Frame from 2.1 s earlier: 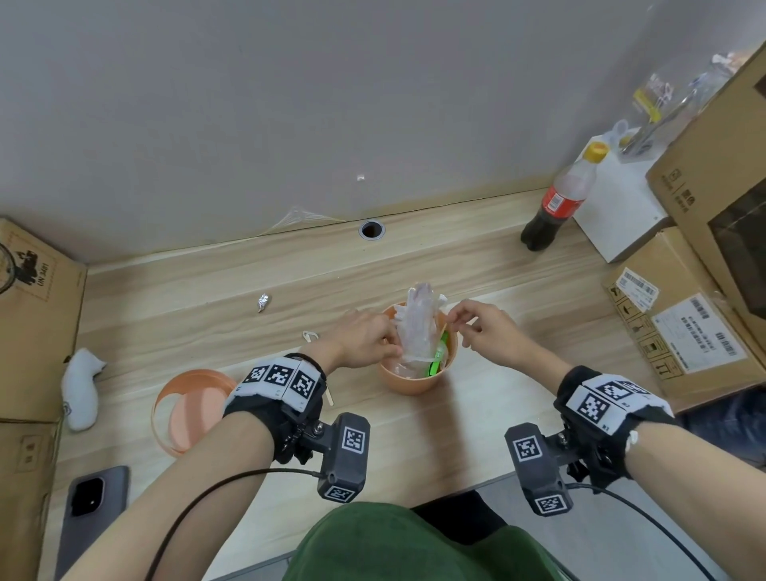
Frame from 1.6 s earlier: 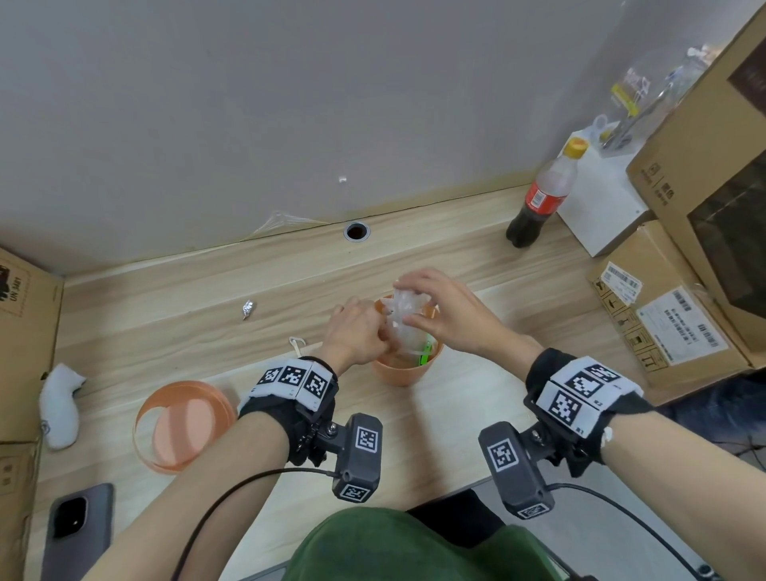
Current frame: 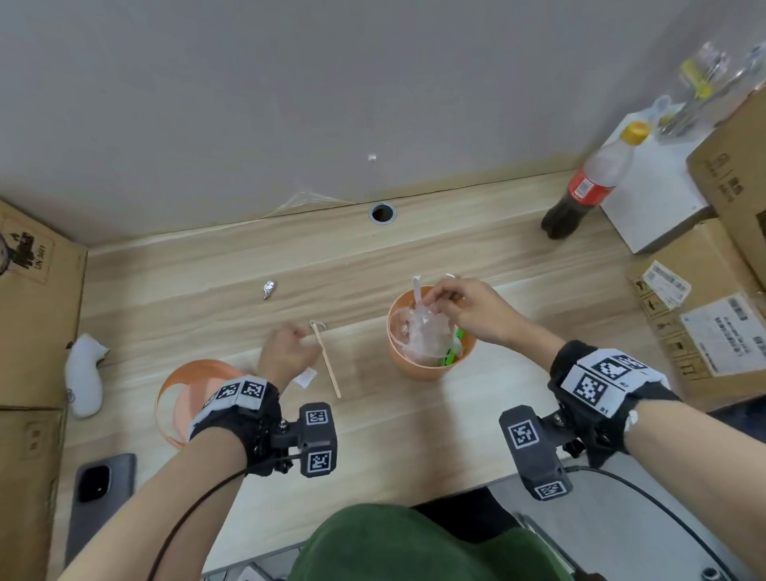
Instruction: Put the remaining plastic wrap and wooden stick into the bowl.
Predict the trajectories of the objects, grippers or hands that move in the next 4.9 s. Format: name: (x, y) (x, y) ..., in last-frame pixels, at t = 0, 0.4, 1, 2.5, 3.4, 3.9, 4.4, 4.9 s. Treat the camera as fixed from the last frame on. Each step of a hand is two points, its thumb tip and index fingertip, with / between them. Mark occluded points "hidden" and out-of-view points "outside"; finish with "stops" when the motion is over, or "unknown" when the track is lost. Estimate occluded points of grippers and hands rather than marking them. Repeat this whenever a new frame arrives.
thin wooden stick: (327, 362) (327, 362) (327, 362) (327, 362) (334, 353) (423, 275) (481, 328) (427, 340)
small white paper scrap: (305, 377) (307, 361) hidden hidden hidden hidden hidden hidden
left hand: (315, 350)/(303, 336) (305, 361)/(311, 355) (316, 322)/(316, 322) (394, 322)/(409, 298) (326, 372)/(320, 366) (407, 277)/(415, 278) (394, 318)/(399, 305) (369, 356)/(366, 331)
right hand: (445, 303)/(423, 306) (468, 305)/(452, 309) (454, 318)/(458, 310) (445, 334)/(454, 338) (461, 337)/(457, 342) (441, 256)/(432, 257) (499, 296)/(494, 310) (435, 313)/(439, 306)

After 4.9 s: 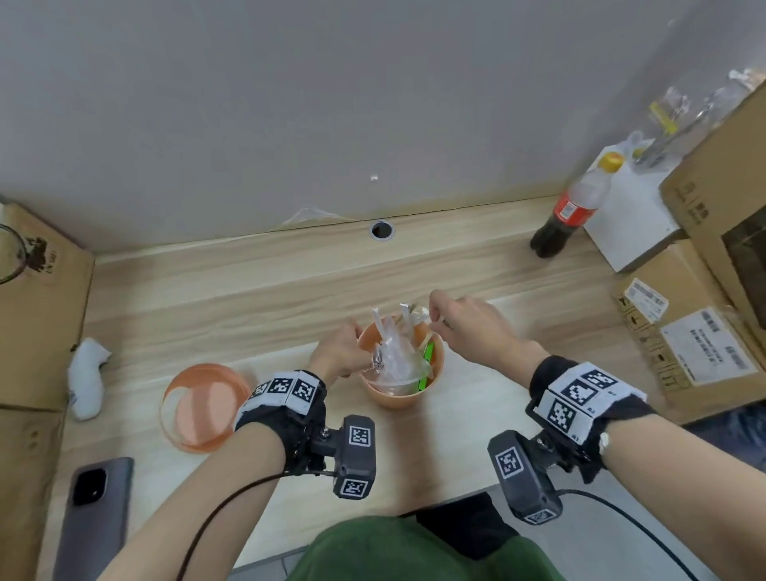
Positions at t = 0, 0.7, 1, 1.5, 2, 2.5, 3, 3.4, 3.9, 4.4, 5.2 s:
crumpled clear plastic wrap: (396, 357) (396, 357) (396, 357) (396, 357) (401, 352) (395, 360) (396, 366) (396, 367) (396, 365) (354, 353) (354, 353)
left hand: (368, 362)/(366, 338) (376, 341)/(373, 328) (372, 349)/(372, 329) (361, 360)/(370, 334) (406, 308)/(421, 286) (392, 327)/(383, 320) (384, 340)/(384, 340) (381, 342)/(372, 332) (337, 328)/(352, 333) (388, 335)/(387, 339) (395, 339)/(398, 334)
right hand: (432, 319)/(436, 313) (429, 306)/(425, 320) (420, 321)/(421, 329) (410, 335)/(410, 337) (426, 321)/(420, 287) (416, 321)/(414, 323) (421, 326)/(410, 308) (420, 325)/(413, 320) (416, 314)/(398, 325) (442, 323)/(422, 313) (474, 328)/(454, 311)

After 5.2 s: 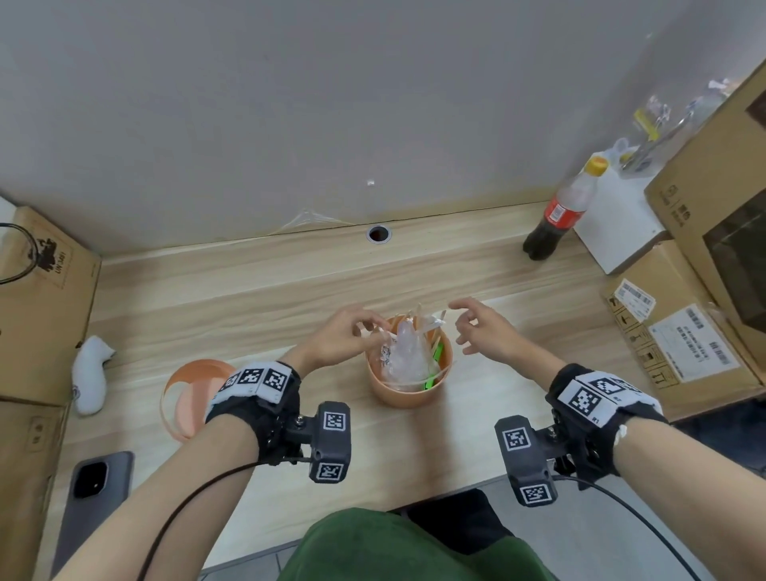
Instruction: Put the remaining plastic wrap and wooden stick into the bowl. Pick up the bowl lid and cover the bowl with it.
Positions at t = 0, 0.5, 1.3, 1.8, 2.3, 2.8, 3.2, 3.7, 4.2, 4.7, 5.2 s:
orange domed lid: (200, 399) (205, 402) (265, 277) (376, 221) (378, 238) (379, 284) (386, 273) (395, 287) (393, 317) (403, 311) (398, 320)
left hand: (389, 333)/(392, 330) (202, 381)/(181, 347) (241, 289)/(256, 270) (344, 195)/(373, 216) (340, 239)/(372, 214) (346, 277)/(388, 255) (319, 312)/(325, 304) (335, 329)/(336, 316) (356, 332)/(359, 318) (373, 332)/(357, 328) (346, 338)/(340, 319)
right hand: (465, 324)/(447, 308) (419, 342)/(418, 343) (404, 274)/(399, 274) (412, 239)/(419, 221) (417, 270)/(403, 256) (387, 243)/(369, 272) (401, 243)/(377, 259) (409, 256)/(397, 268) (407, 280)/(403, 286) (417, 278)/(408, 288) (414, 288)/(410, 292)

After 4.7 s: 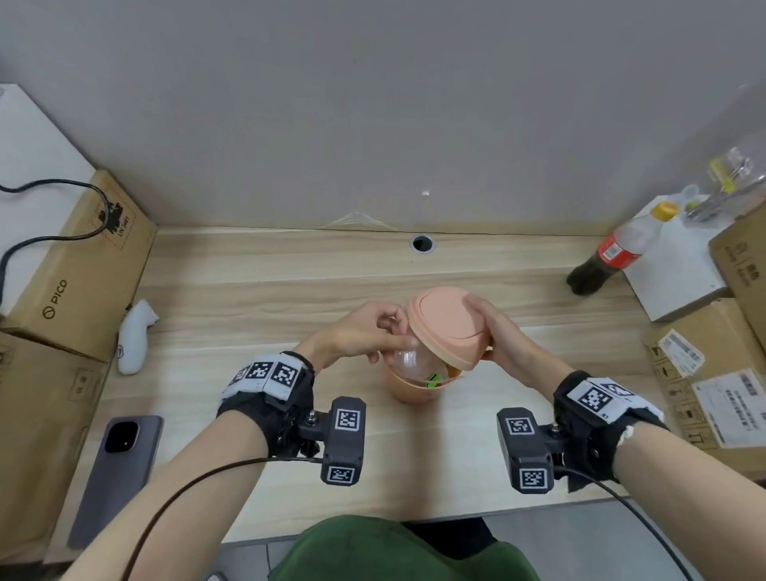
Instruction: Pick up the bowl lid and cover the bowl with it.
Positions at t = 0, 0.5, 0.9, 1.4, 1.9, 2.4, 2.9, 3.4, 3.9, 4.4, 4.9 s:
orange plastic bowl: (419, 368) (419, 368) (419, 368) (419, 368) (419, 368) (419, 368) (419, 368) (419, 368) (419, 368) (481, 355) (505, 307)
orange domed lid: (448, 327) (441, 335) (465, 318) (443, 344) (428, 350) (425, 352) (427, 350) (429, 348) (441, 342) (462, 348) (469, 316)
left hand: (418, 343)/(402, 337) (383, 343)/(380, 323) (398, 344)/(385, 332) (377, 360)/(385, 347) (391, 351)/(384, 352) (399, 361)/(394, 342) (397, 360)/(398, 338) (400, 361)/(409, 313) (419, 367)/(414, 307) (445, 381)/(466, 306) (463, 354)/(467, 278)
right hand: (467, 296)/(454, 305) (463, 306)/(456, 308) (486, 297)/(473, 302) (467, 319)/(456, 318) (440, 322)/(447, 309) (425, 348)/(444, 310) (424, 351)/(441, 302) (428, 353)/(440, 302) (440, 348)/(451, 300) (470, 347)/(466, 305) (479, 316)/(478, 277)

